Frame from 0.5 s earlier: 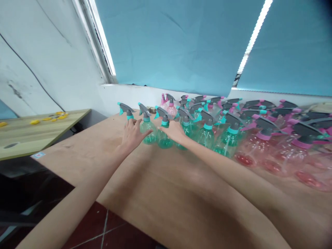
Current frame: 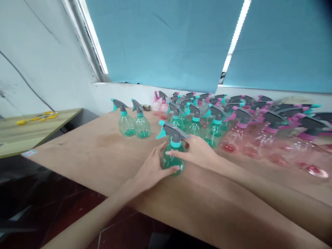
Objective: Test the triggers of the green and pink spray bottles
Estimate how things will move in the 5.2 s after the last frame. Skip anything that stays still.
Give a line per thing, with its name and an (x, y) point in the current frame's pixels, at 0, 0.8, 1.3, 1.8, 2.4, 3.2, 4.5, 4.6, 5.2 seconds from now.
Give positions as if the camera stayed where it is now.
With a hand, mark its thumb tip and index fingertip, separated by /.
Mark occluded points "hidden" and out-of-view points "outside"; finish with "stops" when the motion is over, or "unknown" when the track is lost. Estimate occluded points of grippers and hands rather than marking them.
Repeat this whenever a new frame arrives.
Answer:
green spray bottle with grey and teal trigger: (174, 155) (261, 174) (263, 171) (265, 169) stops
left hand: (177, 166)/(168, 143) (272, 200)/(259, 163) (235, 189)/(228, 156) (233, 185)/(227, 158) (232, 182)/(226, 160) stops
right hand: (169, 152)/(174, 144) (252, 157)/(244, 145) unknown

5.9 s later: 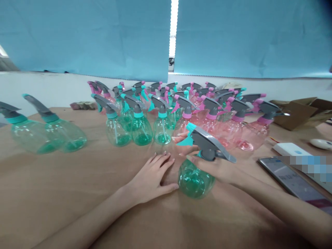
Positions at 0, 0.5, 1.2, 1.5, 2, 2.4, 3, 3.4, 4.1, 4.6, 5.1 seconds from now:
right hand: (189, 157)/(175, 141) (189, 157)/(177, 153) (194, 159)/(190, 160) (191, 158)/(187, 163) (189, 156)/(188, 165) (188, 156)/(176, 147) (190, 157)/(173, 143) (190, 157)/(174, 144) (193, 161)/(193, 169) (188, 154)/(176, 148) (182, 158)/(178, 156)

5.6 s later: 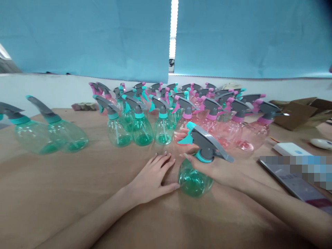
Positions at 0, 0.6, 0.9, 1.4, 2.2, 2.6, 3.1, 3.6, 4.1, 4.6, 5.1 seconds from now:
green spray bottle with grey and teal trigger: (197, 172) (197, 172) (197, 172) (199, 173) (192, 171) (141, 180) (92, 154) (94, 138) (92, 135) (92, 131) (92, 131)
green spray bottle with grey and teal trigger: (118, 128) (118, 128) (118, 128) (118, 128) (118, 128) (118, 128) (118, 128) (118, 128) (116, 138) (139, 176) (196, 188)
right hand: (186, 153)/(187, 156) (188, 153)/(188, 157) (189, 154)/(187, 157) (189, 153)/(188, 154) (181, 154)/(177, 153) (115, 169)/(115, 146) (115, 142)/(121, 130) (107, 133)/(124, 124) (103, 140)/(122, 131) (129, 187)/(148, 161) (181, 178)/(178, 146)

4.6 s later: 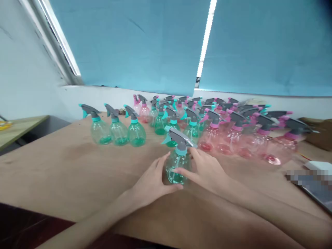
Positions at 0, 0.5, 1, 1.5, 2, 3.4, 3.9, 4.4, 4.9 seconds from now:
green spray bottle with grey and teal trigger: (178, 165) (230, 177) (228, 171) (234, 165) (234, 166) (230, 166) (229, 168) (230, 166) (231, 166)
left hand: (182, 185)/(172, 153) (236, 203)/(222, 159) (230, 196)/(219, 161) (205, 180)/(201, 159) stops
right hand: (176, 169)/(185, 155) (222, 163)/(217, 142) (223, 156)/(214, 142) (230, 153)/(221, 143) (229, 152)/(221, 150) (218, 151)/(215, 148) (221, 154)/(213, 140) (226, 155)/(217, 140) (227, 153)/(217, 143)

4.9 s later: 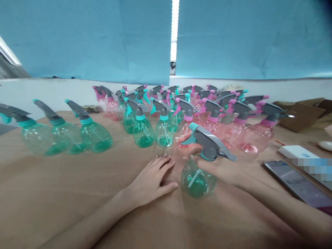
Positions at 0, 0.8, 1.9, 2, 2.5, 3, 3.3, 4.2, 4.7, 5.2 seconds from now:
right hand: (196, 159)/(183, 146) (193, 158)/(180, 133) (192, 157)/(180, 137) (194, 158)/(181, 139) (198, 159)/(185, 143) (198, 158)/(187, 147) (199, 160)/(187, 151) (189, 156)/(180, 133) (190, 157)/(181, 138) (198, 154)/(190, 153)

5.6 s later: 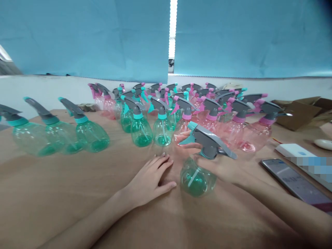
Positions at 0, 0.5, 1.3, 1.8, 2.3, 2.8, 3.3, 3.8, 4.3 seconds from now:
green spray bottle with grey and teal trigger: (200, 173) (199, 172) (200, 172) (199, 172) (199, 172) (200, 172) (199, 171) (195, 172) (162, 175)
left hand: (175, 184)/(174, 162) (175, 184)/(174, 163) (175, 184)/(174, 163) (175, 184)/(174, 162) (175, 184)/(175, 162) (175, 185)/(174, 162) (175, 184)/(175, 162) (179, 193)/(179, 163) (169, 192)/(161, 159)
right hand: (195, 159)/(180, 143) (189, 155)/(179, 133) (191, 157)/(185, 147) (193, 158)/(186, 150) (194, 158)/(186, 147) (192, 157)/(178, 141) (188, 155)/(184, 149) (185, 153)/(179, 136) (153, 156)/(151, 135)

